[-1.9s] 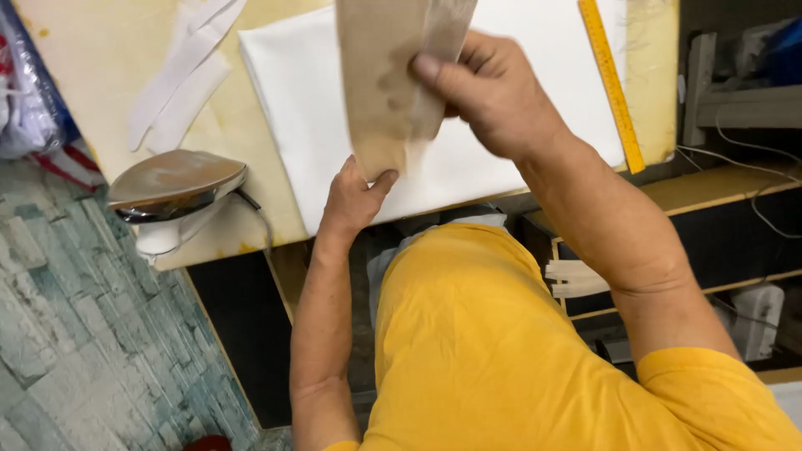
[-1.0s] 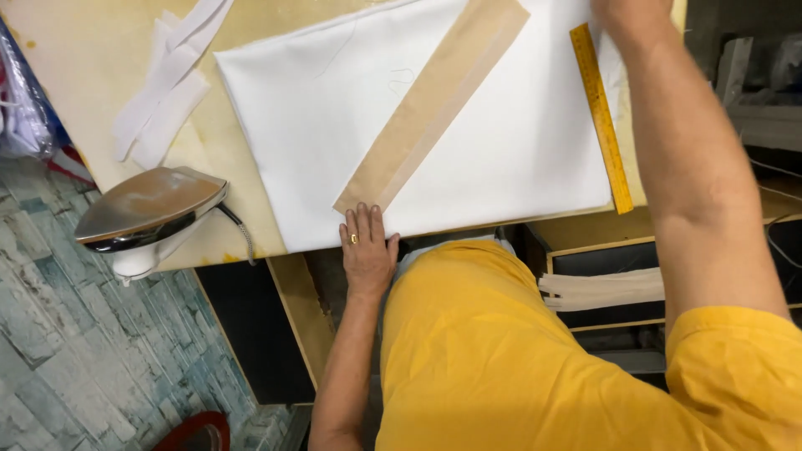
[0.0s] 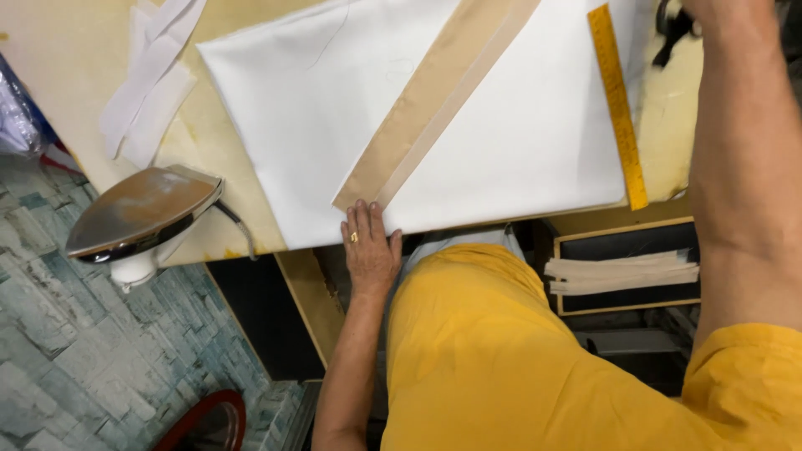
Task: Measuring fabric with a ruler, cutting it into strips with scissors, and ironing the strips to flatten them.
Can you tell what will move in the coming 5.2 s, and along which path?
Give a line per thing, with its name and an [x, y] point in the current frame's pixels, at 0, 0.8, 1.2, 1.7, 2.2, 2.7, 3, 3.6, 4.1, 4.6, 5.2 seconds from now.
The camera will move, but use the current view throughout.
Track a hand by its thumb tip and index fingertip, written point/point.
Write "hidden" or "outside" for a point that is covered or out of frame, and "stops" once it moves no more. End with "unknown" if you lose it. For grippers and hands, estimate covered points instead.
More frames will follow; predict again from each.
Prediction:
wide beige fabric strip: [439, 85] [392, 169] [385, 172] [406, 142] [419, 109] stops
black tailor's scissors: [674, 23] [336, 264] [312, 273] [320, 261] [328, 256] [336, 267] [341, 265] [347, 260] [352, 255] [358, 246] [370, 232]
left hand: [401, 230]/[375, 204] [341, 306]/[330, 310] [304, 320]/[298, 317] [301, 302]/[291, 297] [309, 297]/[295, 291] [317, 309]/[311, 310] [320, 310]/[314, 314] [329, 305]/[331, 307] [334, 301]/[343, 297] [341, 293]/[347, 290] [354, 279]/[361, 271]
right hand: outside [376, 242]/[366, 230] [381, 227]/[366, 221] [384, 232]/[374, 226] [403, 232]/[380, 211] [398, 224]/[387, 210] [401, 224]/[388, 208] [411, 215]/[400, 195] [408, 203]/[405, 188] [411, 202]/[408, 185] [425, 179]/[423, 163]

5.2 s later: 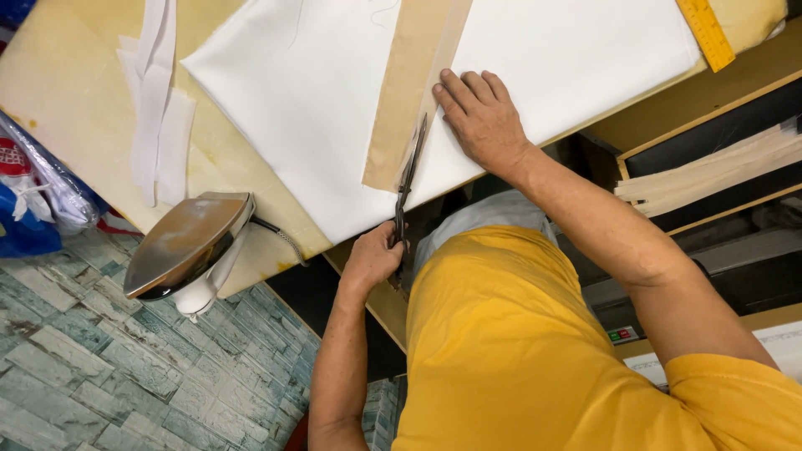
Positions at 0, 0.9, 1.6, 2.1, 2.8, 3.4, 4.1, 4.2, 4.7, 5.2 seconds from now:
black tailor's scissors: [405, 189] [415, 160] [421, 139] [427, 117] [433, 94] [445, 54] [457, 15] [462, 2] outside outside
left hand: [402, 243]/[409, 234] [410, 219]/[415, 219] [417, 200]/[416, 204] [423, 182]/[424, 181] [426, 161]/[433, 151] [436, 126]/[443, 120] [444, 93]/[455, 90] [448, 83]/[459, 81] [453, 63]/[464, 62] [466, 47]/[464, 52]
right hand: [446, 106]/[438, 87] [465, 60]/[456, 36] [475, 19]/outside outside outside outside outside outside outside outside

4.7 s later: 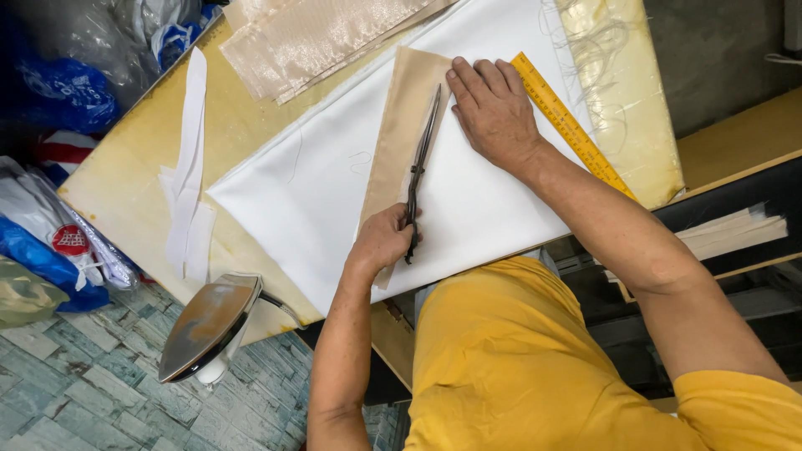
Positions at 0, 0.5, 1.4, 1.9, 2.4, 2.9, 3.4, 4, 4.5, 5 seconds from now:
wide beige fabric strip: [399, 165] [399, 165] [399, 165] [399, 165] [399, 165] [399, 165] [407, 145] [383, 168] [374, 177] [380, 184]
black tailor's scissors: [417, 169] [419, 153] [384, 288] [380, 314] [410, 289] [503, 222] [546, 95] [556, 127] stops
thin beige fabric offcut: hidden hidden [423, 175] [411, 160] [537, 301] hidden hidden hidden hidden hidden
left hand: [406, 229]/[419, 217] [417, 216]/[420, 208] [396, 339]/[394, 320] [389, 362]/[387, 368] [403, 356]/[398, 346] [442, 315]/[443, 294] [365, 259]/[360, 260] [319, 263]/[322, 252] [322, 258]/[316, 240] [330, 269]/[336, 264]
right hand: [458, 99]/[452, 74] [478, 169]/[473, 143] [435, 119]/[421, 101] [443, 127]/[444, 126] [541, 321]/[549, 311] [482, 256]/[498, 231] [532, 129]/[547, 95] [414, 247]/[397, 232] [357, 271]/[339, 254] [356, 273]/[339, 251]

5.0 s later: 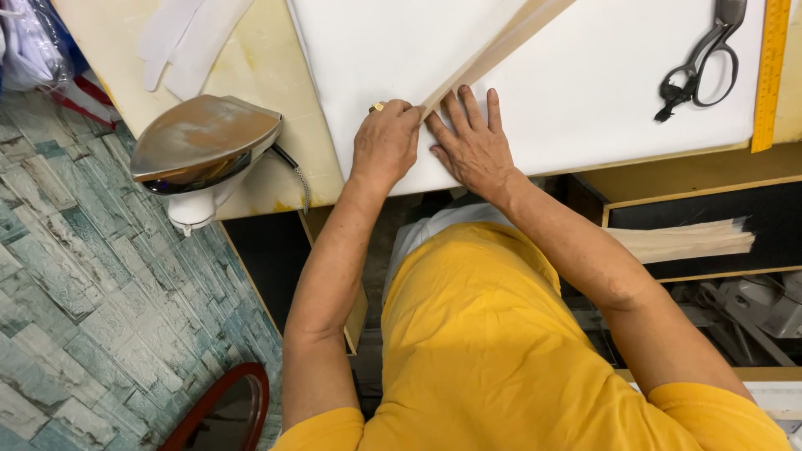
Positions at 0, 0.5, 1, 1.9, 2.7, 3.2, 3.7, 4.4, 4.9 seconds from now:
wide beige fabric strip: [504, 38] [491, 38] [504, 46] [504, 56] [501, 63] stops
chrome iron with white handle: [204, 154] [204, 154] [204, 154] [204, 154] [204, 154] [204, 154] [205, 150] [367, 130] [366, 127]
left hand: [413, 123]/[420, 120] [402, 107]/[408, 102] [414, 126]/[423, 111] [411, 131]/[421, 109] [429, 165]/[419, 132] [414, 180]/[409, 150] [222, 184]/[248, 189] [377, 147]/[331, 146] [378, 145]/[335, 139]
right hand: [430, 146]/[424, 108] [428, 152]/[416, 116] [427, 154]/[430, 126] [449, 120]/[440, 106] [429, 157]/[424, 119] stops

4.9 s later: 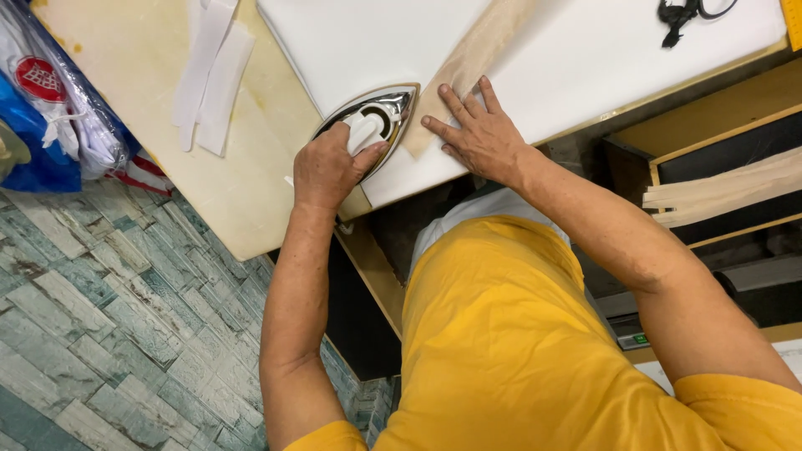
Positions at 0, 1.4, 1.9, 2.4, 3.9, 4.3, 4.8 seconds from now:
chrome iron with white handle: [367, 132] [371, 126] [379, 119] [381, 119] [385, 106] [392, 97] [402, 81]
left hand: [383, 147]/[342, 151] [392, 143]/[348, 144] [399, 132]/[355, 137] [402, 132]/[358, 137] [406, 122]/[361, 129] [412, 112]/[368, 119] [422, 96]/[374, 100]
right hand: [442, 149]/[422, 119] [465, 90]/[442, 78] [466, 93]/[448, 79] [466, 91]/[448, 80] [469, 44]/[489, 58] stops

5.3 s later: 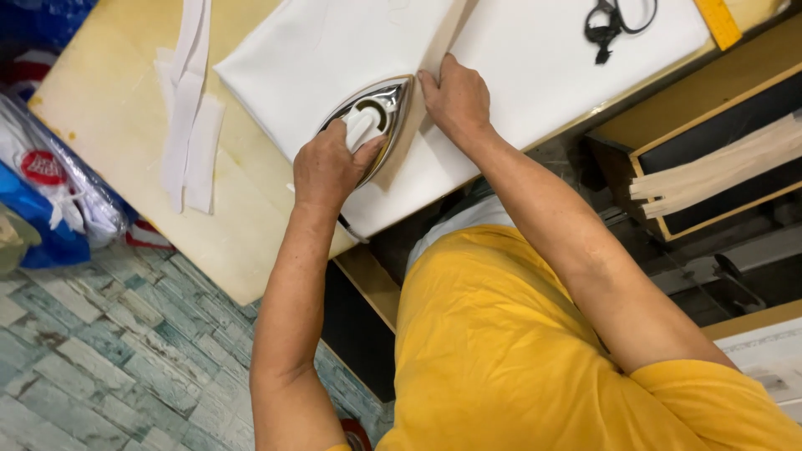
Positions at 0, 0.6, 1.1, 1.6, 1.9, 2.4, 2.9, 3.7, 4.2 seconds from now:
wide beige fabric strip: [424, 78] [431, 79] [432, 81] [434, 77] [436, 74] [443, 71] [445, 68] [448, 61] [452, 57]
chrome iron with white handle: [365, 128] [364, 127] [372, 120] [377, 116] [380, 111] [379, 110] [382, 105] [389, 86] [394, 80]
left hand: [382, 140]/[339, 149] [381, 143]/[339, 149] [391, 134]/[347, 142] [396, 130]/[351, 137] [399, 125]/[355, 132] [399, 126]/[354, 135] [402, 121]/[356, 131] [408, 99]/[363, 111] [414, 94]/[367, 103]
right hand: [423, 72]/[442, 87] [442, 50]/[456, 54] [440, 51]/[460, 56] [442, 52]/[460, 59] [443, 51]/[460, 57] [461, 19]/[473, 26] stops

